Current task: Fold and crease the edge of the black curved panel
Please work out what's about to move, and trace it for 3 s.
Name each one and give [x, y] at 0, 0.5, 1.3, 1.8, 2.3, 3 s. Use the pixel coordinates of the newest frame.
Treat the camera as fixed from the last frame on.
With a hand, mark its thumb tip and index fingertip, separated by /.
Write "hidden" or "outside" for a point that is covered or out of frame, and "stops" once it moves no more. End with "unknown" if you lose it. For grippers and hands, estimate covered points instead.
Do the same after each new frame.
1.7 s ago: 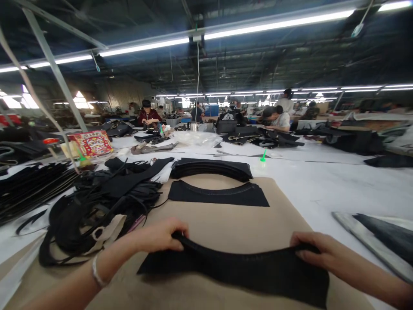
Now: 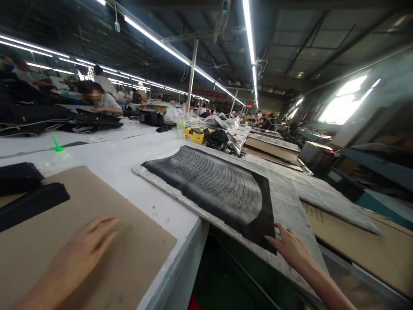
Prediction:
black curved panel with glued edge: [265, 220] [271, 213] hidden hidden [337, 179] outside
right hand: [270, 233]/[273, 226] [265, 230]/[261, 231] unknown

